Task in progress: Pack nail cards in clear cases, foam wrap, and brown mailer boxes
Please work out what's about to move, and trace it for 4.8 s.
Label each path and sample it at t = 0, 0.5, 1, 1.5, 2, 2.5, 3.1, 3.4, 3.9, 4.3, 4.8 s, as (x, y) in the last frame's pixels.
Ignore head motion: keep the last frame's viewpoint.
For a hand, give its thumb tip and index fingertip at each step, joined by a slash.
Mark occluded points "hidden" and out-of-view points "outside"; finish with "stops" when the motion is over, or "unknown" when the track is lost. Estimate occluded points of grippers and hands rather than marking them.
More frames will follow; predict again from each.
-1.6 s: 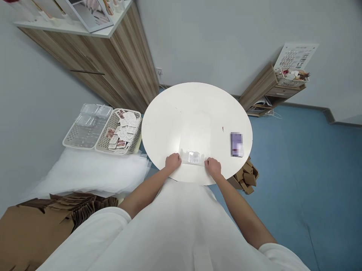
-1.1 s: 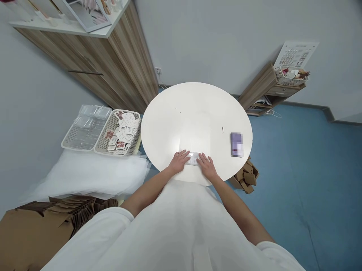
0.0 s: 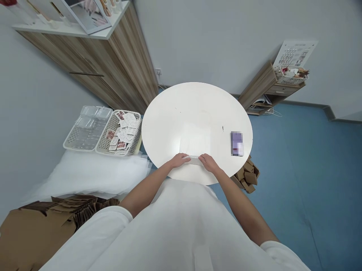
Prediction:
white foam wrap sheet: (195, 145) (194, 145) (194, 146) (194, 146) (195, 149) (193, 152) stops
left hand: (190, 160)/(190, 159) (183, 158)/(178, 160) (182, 157)/(178, 160) (186, 161)/(182, 150) (188, 170)/(192, 160) (189, 167)/(188, 162) (179, 159)/(176, 162) (177, 159)/(175, 157) (190, 170)/(195, 161) (191, 173)/(198, 163) (193, 173)/(199, 161)
right hand: (200, 158)/(199, 161) (204, 157)/(203, 156) (208, 158)/(207, 157) (201, 162)/(206, 150) (198, 171)/(196, 162) (199, 170)/(197, 165) (202, 157)/(205, 161) (206, 157)/(208, 155) (202, 160)/(209, 154) (204, 159)/(205, 160) (200, 158)/(199, 160)

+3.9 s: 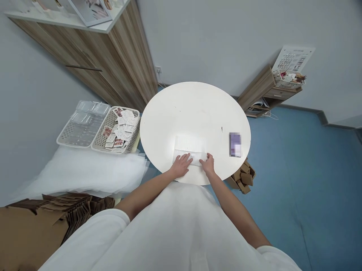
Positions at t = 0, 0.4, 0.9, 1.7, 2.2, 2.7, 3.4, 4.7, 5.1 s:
left hand: (188, 170)/(194, 161) (189, 173)/(196, 163) (191, 173)/(197, 161) (181, 162)/(177, 162) (186, 164)/(188, 162) (185, 166)/(188, 160) (184, 168)/(189, 160) (184, 162)/(182, 154) (182, 163)/(179, 153)
right hand: (201, 160)/(208, 154) (203, 159)/(204, 160) (199, 158)/(198, 159) (191, 164)/(192, 155) (190, 164)/(188, 157) (189, 162)/(189, 157) (190, 173)/(185, 161) (193, 169)/(193, 158) (189, 164)/(190, 155)

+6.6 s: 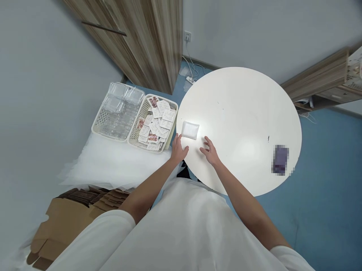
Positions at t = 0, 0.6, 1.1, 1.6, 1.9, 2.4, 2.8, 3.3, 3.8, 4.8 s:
brown cardboard mailer box: (67, 227) (67, 227) (67, 227) (67, 227) (87, 226) (91, 221) (91, 221) (83, 218) (141, 180) (232, 158)
left hand: (188, 147)/(182, 135) (199, 173)/(198, 165) (184, 205)/(180, 194) (123, 258)/(119, 242) (114, 256)/(106, 243) (110, 253)/(115, 243) (107, 258)/(115, 249) (76, 269)/outside (113, 227)/(100, 210) (214, 162)/(210, 157)
right hand: (201, 148)/(206, 137) (219, 166)/(215, 159) (193, 184)/(189, 179) (134, 226)/(125, 216) (116, 225)/(107, 220) (105, 221)/(110, 213) (101, 229)/(98, 214) (88, 243)/(74, 228) (172, 203)/(171, 182) (260, 181)/(258, 170)

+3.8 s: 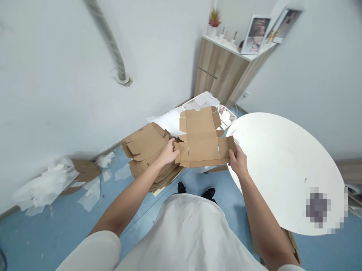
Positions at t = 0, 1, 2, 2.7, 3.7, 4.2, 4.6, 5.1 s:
brown cardboard mailer box: (203, 139) (265, 175) (268, 174) (268, 173) (263, 172) stops
left hand: (178, 152)/(175, 140) (251, 163)/(248, 160) (250, 183)/(257, 178) (255, 177)/(266, 168) (253, 182)/(265, 168) (241, 173)/(241, 162) (248, 170)/(246, 164) (249, 173)/(248, 165)
right hand: (230, 151)/(231, 143) (293, 205)/(291, 197) (295, 189)/(300, 190) (291, 182)/(289, 177) (266, 195)/(273, 176) stops

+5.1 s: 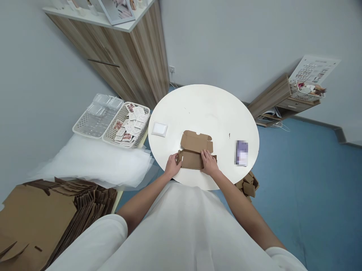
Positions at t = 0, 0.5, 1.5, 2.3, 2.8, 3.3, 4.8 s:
brown cardboard mailer box: (196, 151) (194, 151) (194, 152) (195, 153) (195, 152) (196, 151) (206, 149)
left hand: (181, 162)/(179, 154) (182, 160)/(179, 154) (181, 161)/(179, 156) (185, 173)/(185, 150) (187, 172)/(186, 149) (189, 174)/(188, 150) (195, 164)/(194, 156)
right hand: (202, 171)/(201, 151) (198, 175)/(199, 152) (197, 177)/(198, 154) (209, 163)/(216, 150) (213, 166)/(211, 164) (208, 164)/(209, 163) (215, 167)/(215, 163)

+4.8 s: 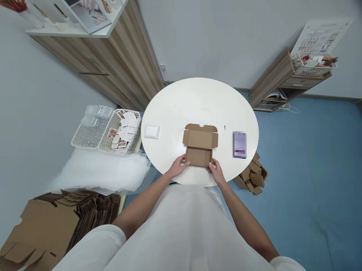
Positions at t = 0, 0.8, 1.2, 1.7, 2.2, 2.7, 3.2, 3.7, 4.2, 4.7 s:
white foam wrap sheet: (152, 132) (152, 132) (152, 132) (152, 132) (152, 132) (156, 141) (172, 146) (198, 148) (200, 152) (200, 152)
left hand: (189, 163)/(188, 154) (191, 162)/(188, 148) (184, 164)/(185, 152) (152, 141)/(147, 135) (150, 140)/(148, 131) (152, 142)/(151, 142) (165, 147)/(165, 146) (191, 154)/(190, 145) (196, 159)/(196, 149) (197, 163)/(197, 154)
right hand: (210, 163)/(211, 158) (212, 160)/(213, 153) (214, 161)/(218, 155) (170, 154)/(170, 150) (150, 139)/(157, 133) (160, 142)/(162, 141) (176, 149)/(178, 149) (205, 155)/(203, 152) (205, 159)/(204, 154) (204, 162)/(203, 157)

